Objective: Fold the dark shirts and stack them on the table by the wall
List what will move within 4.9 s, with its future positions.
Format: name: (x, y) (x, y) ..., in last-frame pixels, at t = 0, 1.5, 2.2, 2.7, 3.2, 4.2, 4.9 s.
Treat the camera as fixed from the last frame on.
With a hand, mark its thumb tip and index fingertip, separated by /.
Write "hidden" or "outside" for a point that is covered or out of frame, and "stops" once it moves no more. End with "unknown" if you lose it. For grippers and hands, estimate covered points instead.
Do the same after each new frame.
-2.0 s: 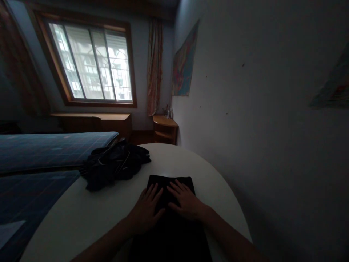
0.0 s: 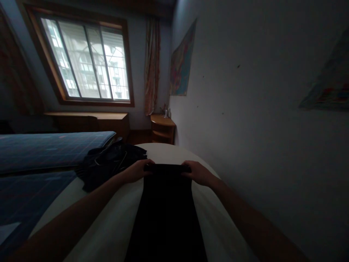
black shirt: (167, 210) (167, 232) (165, 235) (167, 234) (172, 231) (189, 167) (196, 161)
left hand: (152, 173)/(155, 167) (139, 255)/(144, 259) (157, 216)/(165, 203) (161, 231)/(165, 206) (156, 225)/(162, 201) (149, 199)/(150, 187) (148, 200)/(151, 188)
right hand: (183, 175)/(181, 169) (195, 255)/(184, 255) (170, 231)/(169, 213) (161, 255)/(162, 214) (161, 252)/(157, 223) (176, 166)/(185, 160) (184, 159)/(192, 154)

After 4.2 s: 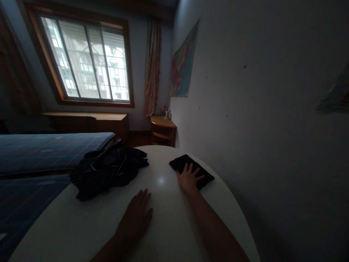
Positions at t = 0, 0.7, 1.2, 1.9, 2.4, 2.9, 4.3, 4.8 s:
black shirt: (192, 172) (198, 164) (200, 166) stops
navy polo shirt with white trim: (109, 176) (109, 176) (109, 176) (109, 176) (109, 176) (109, 177) (121, 210) (171, 218)
dark striped shirt: (83, 172) (83, 172) (83, 172) (83, 172) (85, 173) (97, 164) (95, 171) (93, 174)
left hand: (149, 208)/(151, 194) (148, 209)/(151, 195) (149, 208)/(151, 194) (148, 206)/(150, 192) (115, 162)/(114, 157) (86, 162)/(88, 159) (119, 170)/(119, 164) (121, 170)/(117, 159)
right hand: (178, 170)/(187, 164) (186, 163)/(195, 157) (182, 171)/(189, 163) (174, 189)/(174, 178) (174, 190)/(172, 180) (174, 190)/(172, 179) (152, 236)/(146, 230) (207, 187)/(204, 178)

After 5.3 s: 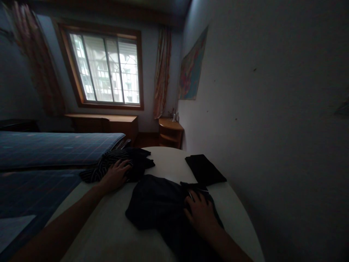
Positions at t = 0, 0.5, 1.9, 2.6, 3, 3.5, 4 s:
navy polo shirt with white trim: (172, 213) (176, 213) (166, 204) (161, 186) (162, 189) (159, 179) (168, 183)
left hand: (123, 177)/(132, 169) (152, 190)/(156, 177) (157, 172)/(157, 165) (147, 165)/(146, 158) (161, 214)/(165, 190) (138, 159)/(139, 156) (158, 191)/(162, 185)
right hand: (186, 210)/(184, 204) (191, 186)/(186, 182) (181, 190)/(181, 180) (199, 159)/(197, 157) (186, 184)/(188, 172) (203, 160)/(200, 159) (191, 176)/(193, 172)

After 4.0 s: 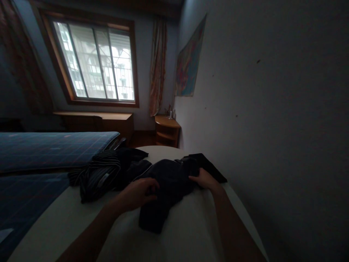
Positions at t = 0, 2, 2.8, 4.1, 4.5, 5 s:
navy polo shirt with white trim: (165, 185) (171, 181) (172, 206) hidden (164, 233) (164, 237)
left hand: (154, 197)/(158, 190) (135, 202)/(140, 203) (115, 248)/(123, 244) unknown
right hand: (189, 177)/(191, 173) (207, 194)/(206, 181) (222, 238)/(217, 232) unknown

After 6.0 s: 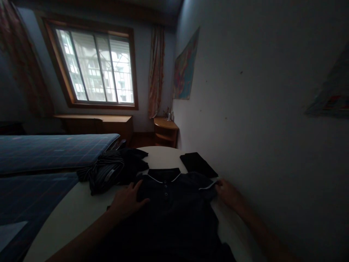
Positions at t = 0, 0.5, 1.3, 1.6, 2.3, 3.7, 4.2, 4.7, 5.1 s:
navy polo shirt with white trim: (165, 218) (164, 219) (163, 213) (164, 212) (166, 202) (167, 203) (168, 205) (167, 202) (167, 202)
left hand: (146, 198)/(140, 181) (125, 190)/(130, 186) (137, 178)/(141, 176) (133, 173)/(138, 173) (142, 164)/(143, 165) (169, 253)/(187, 236) (165, 200)/(169, 188) (156, 181)/(153, 173) (175, 178)/(175, 169)
right hand: (215, 186)/(214, 186) (211, 198)/(208, 197) (192, 175)/(191, 173) (196, 166)/(196, 165) (193, 163)/(194, 161) (213, 164)/(213, 159) (191, 169)/(191, 164) (171, 189)/(172, 176) (177, 185)/(175, 178)

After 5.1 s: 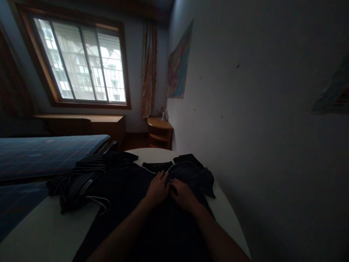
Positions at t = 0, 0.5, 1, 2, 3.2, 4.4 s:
left hand: (168, 184)/(167, 174) (168, 185)/(167, 176) (173, 194)/(177, 184) (172, 187)/(175, 176) (170, 181)/(172, 173) (174, 186)/(178, 184)
right hand: (170, 193)/(167, 184) (185, 181)/(181, 177) (201, 172)/(208, 168) (188, 173)/(185, 169) (196, 178)/(197, 182) (200, 191)/(200, 189)

